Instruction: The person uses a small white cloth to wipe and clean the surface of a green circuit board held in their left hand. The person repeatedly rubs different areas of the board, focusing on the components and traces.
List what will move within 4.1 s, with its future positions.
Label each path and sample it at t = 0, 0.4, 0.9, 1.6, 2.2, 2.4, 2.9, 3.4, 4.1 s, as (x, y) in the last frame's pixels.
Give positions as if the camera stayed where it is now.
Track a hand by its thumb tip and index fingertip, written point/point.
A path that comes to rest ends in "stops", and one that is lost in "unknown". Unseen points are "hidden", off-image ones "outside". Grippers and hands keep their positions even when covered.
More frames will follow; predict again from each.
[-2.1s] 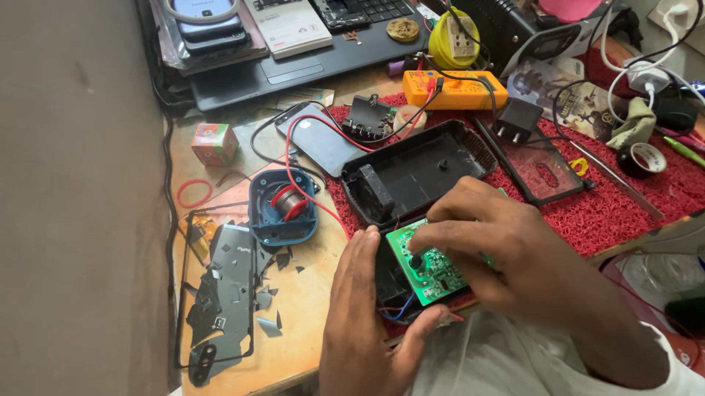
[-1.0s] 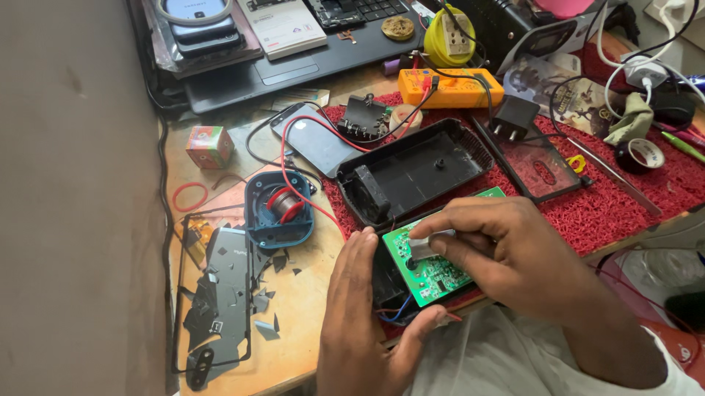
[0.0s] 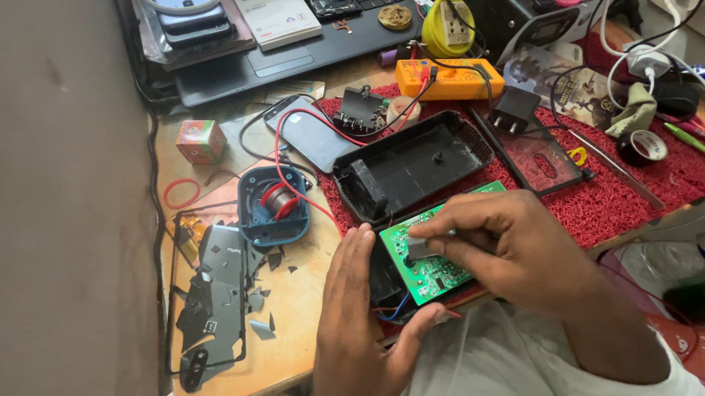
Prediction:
small flat silver blade: (424, 246) (424, 247) (427, 250) (428, 255) (428, 255) (428, 255) (428, 257) (424, 258) (439, 273)
left hand: (439, 311)/(363, 236) (440, 311)/(361, 235) (439, 312)/(361, 236) (440, 313)/(365, 238) (441, 312)/(398, 263) (442, 312)/(397, 266) (441, 313)/(399, 265) (438, 313)/(398, 265) (446, 342)/(408, 279)
right hand: (438, 251)/(414, 237) (442, 253)/(421, 240) (438, 255)/(416, 239) (440, 261)/(424, 241) (438, 260)/(427, 241) (437, 259)/(426, 243) (438, 262)/(430, 246) (434, 260)/(427, 240) (450, 280)/(446, 254)

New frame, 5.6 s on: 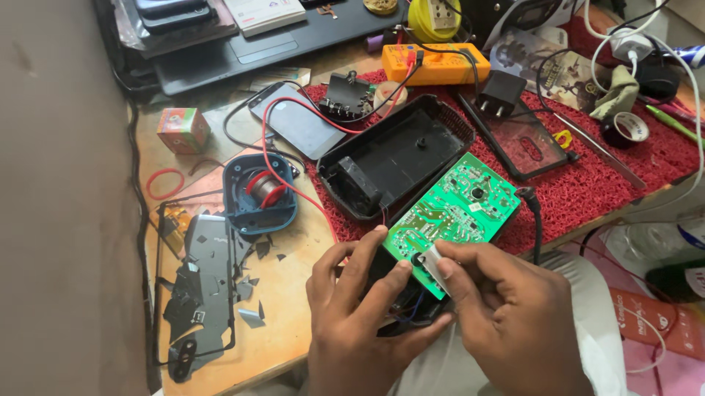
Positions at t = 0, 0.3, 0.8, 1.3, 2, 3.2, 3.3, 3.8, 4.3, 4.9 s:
small flat silver blade: (434, 267) (434, 271) (436, 276) (437, 280) (446, 270) (443, 272) (443, 271) (446, 271) (442, 266) (477, 258)
left hand: (439, 324)/(405, 268) (439, 320)/(403, 266) (442, 319)/(407, 267) (443, 320)/(409, 269) (451, 317)/(409, 273) (451, 315)/(412, 273) (451, 314)/(412, 271) (455, 312)/(412, 272) (458, 316)/(411, 271) (465, 309)/(424, 267)
right hand: (447, 268)/(442, 247) (446, 272)/(446, 254) (445, 270)/(449, 257) (447, 272)/(449, 258) (458, 263)/(455, 249) (452, 266)/(456, 245) (449, 265)/(458, 239) (451, 262)/(452, 237) (452, 277)/(452, 241) (486, 272)/(485, 230)

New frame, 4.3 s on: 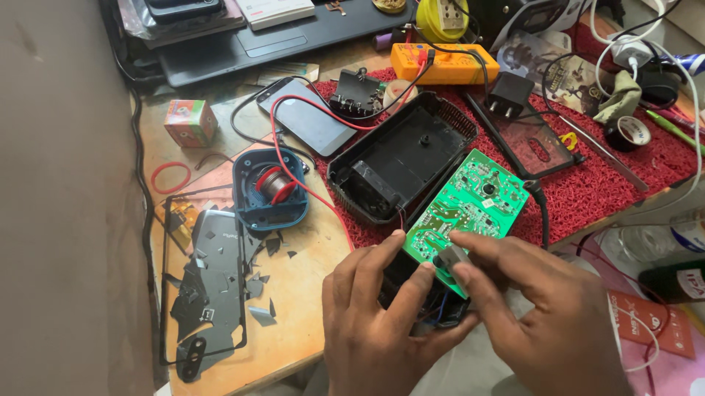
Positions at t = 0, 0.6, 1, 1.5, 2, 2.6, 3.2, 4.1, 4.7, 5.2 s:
small flat silver blade: (455, 263) (488, 255) (476, 258) (457, 253) (447, 251) (434, 252) (436, 255) (443, 250) (455, 257) (455, 257)
left hand: (470, 312)/(424, 268) (482, 305)/(441, 263) (444, 261)/(440, 249) (433, 265)/(432, 252) (432, 268)/(426, 256) (431, 273)/(427, 260) (431, 273)/(426, 263) (433, 278)/(426, 270) stops
right hand: (465, 274)/(465, 237) (496, 270)/(495, 228) (494, 280)/(489, 244) (471, 265)/(469, 238) (467, 264)/(458, 233) (462, 275)/(444, 240) (460, 272)/(441, 239) (460, 256)/(444, 234) (468, 262)/(459, 235) (471, 262)/(462, 239)

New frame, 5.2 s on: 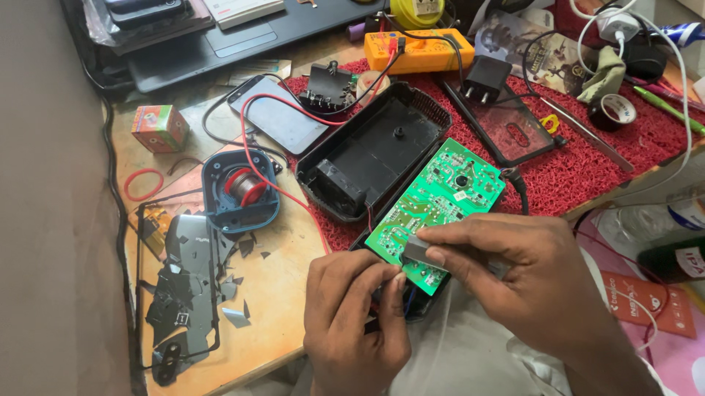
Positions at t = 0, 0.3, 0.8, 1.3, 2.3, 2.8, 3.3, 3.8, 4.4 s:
small flat silver blade: (422, 253) (421, 253) (418, 254) (411, 254) (413, 248) (409, 247) stops
right hand: (438, 258)/(429, 234) (436, 259)/(428, 234) (436, 266)/(429, 238) (430, 267)/(421, 241) (431, 251)/(407, 228) (423, 247)/(405, 226) (418, 247)/(402, 226) stops

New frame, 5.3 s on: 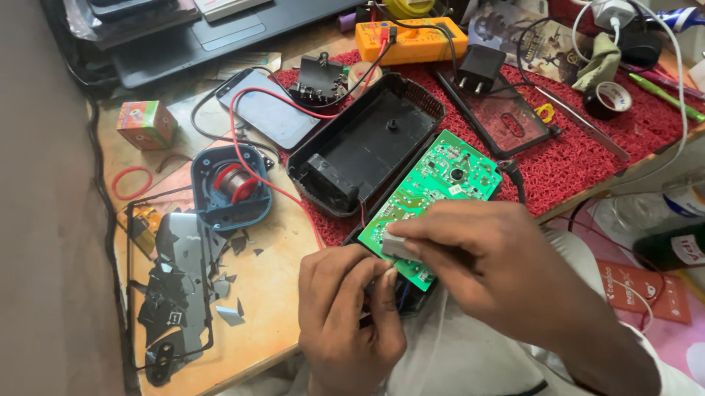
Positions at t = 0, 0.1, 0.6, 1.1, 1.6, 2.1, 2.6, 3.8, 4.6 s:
small flat silver blade: (401, 247) (408, 250) (401, 248) (478, 218) (418, 249) (405, 251) stops
left hand: (389, 264)/(381, 261) (390, 264)/(379, 261) (389, 265)/(380, 258) (379, 261)/(370, 257) (331, 254)/(316, 255) (347, 258)/(332, 244) (387, 281)/(348, 228) (386, 268)/(343, 232) (382, 269)/(344, 232)
right hand: (411, 251)/(397, 231) (415, 250)/(401, 228) (415, 254)/(398, 229) (486, 229)/(486, 185) (450, 259)/(435, 236) (431, 274)/(414, 248) (422, 280)/(410, 252) (441, 301)/(411, 265) (434, 294)/(406, 268)

